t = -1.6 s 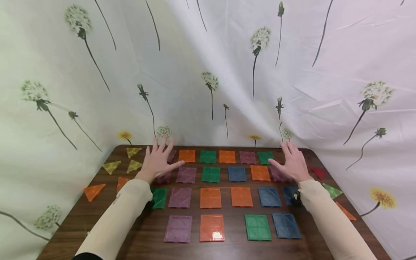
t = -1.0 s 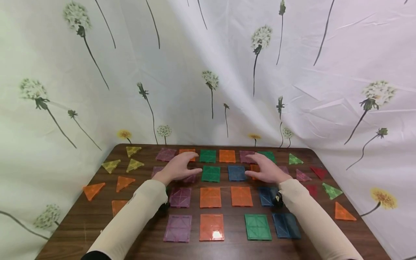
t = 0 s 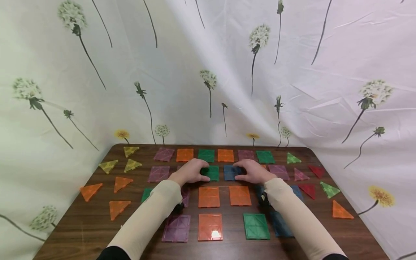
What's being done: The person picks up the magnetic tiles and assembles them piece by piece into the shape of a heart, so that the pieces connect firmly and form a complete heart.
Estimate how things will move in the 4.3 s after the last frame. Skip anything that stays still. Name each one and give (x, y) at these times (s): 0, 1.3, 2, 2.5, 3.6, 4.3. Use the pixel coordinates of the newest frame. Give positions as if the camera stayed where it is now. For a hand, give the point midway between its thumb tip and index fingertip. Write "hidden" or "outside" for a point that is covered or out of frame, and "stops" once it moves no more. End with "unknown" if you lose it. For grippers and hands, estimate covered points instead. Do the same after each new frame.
orange square tile: (240, 196) (239, 195) (233, 191) stops
left hand: (202, 173) (203, 171) (204, 171) (204, 171) (200, 197) (198, 202)
right hand: (226, 171) (232, 193) (226, 193) (225, 183) stops

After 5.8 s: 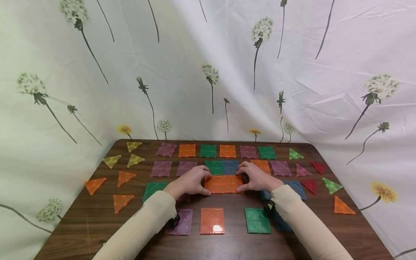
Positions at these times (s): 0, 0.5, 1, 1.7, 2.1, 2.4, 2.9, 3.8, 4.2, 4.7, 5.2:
right hand: (227, 182) (228, 181) (228, 166) (225, 150) (222, 150) (223, 148) (228, 146) (228, 154) (230, 150) stops

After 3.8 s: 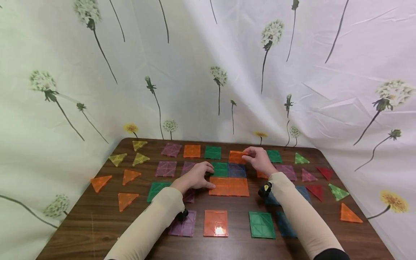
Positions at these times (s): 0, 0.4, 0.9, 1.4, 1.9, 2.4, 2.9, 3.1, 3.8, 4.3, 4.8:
green square tile: (213, 152) (213, 152) (213, 152) (213, 152) (213, 152) (214, 153) (214, 152) (214, 152) (215, 152) (218, 157) (220, 157)
left hand: (207, 179) (207, 179) (207, 179) (207, 179) (204, 156) (206, 151) (205, 149) (205, 147) (205, 146) (208, 151) (209, 151)

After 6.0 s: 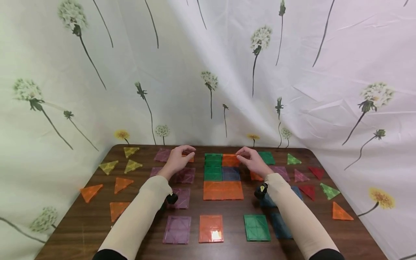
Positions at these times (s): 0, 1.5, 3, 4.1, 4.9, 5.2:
orange square tile: (188, 157) (189, 151) (206, 166) stops
left hand: (187, 152) (183, 147) (198, 156) stops
right hand: (228, 156) (228, 155) (228, 155) (238, 154) (241, 151) (241, 150)

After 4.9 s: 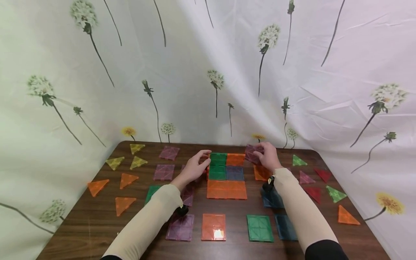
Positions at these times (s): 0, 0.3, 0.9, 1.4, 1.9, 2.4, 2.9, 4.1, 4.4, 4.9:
purple square tile: (254, 154) (254, 153) (255, 158) (250, 166) (245, 168) stops
left hand: (203, 155) (203, 155) (203, 155) (203, 155) (203, 155) (203, 155) (203, 155) (166, 147) (161, 150) (162, 149)
right hand: (246, 150) (245, 149) (249, 155) (244, 165) (239, 167) (236, 165) (235, 157) stops

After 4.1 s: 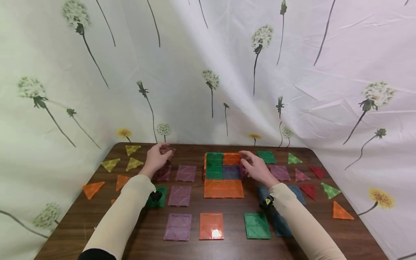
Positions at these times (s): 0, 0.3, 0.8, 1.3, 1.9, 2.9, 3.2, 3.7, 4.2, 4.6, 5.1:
purple square tile: (167, 154) (166, 153) (167, 151) (170, 150) (192, 146) (199, 179) (200, 182) (202, 183) stops
left hand: (162, 147) (158, 151) (158, 150) (159, 146) (177, 142) (186, 176) (187, 179) (192, 180) (197, 179) (197, 170) (199, 169)
right hand: (232, 156) (232, 156) (232, 156) (231, 156) (231, 156) (231, 156) (231, 156) (231, 156) (231, 156) (231, 156) (246, 149)

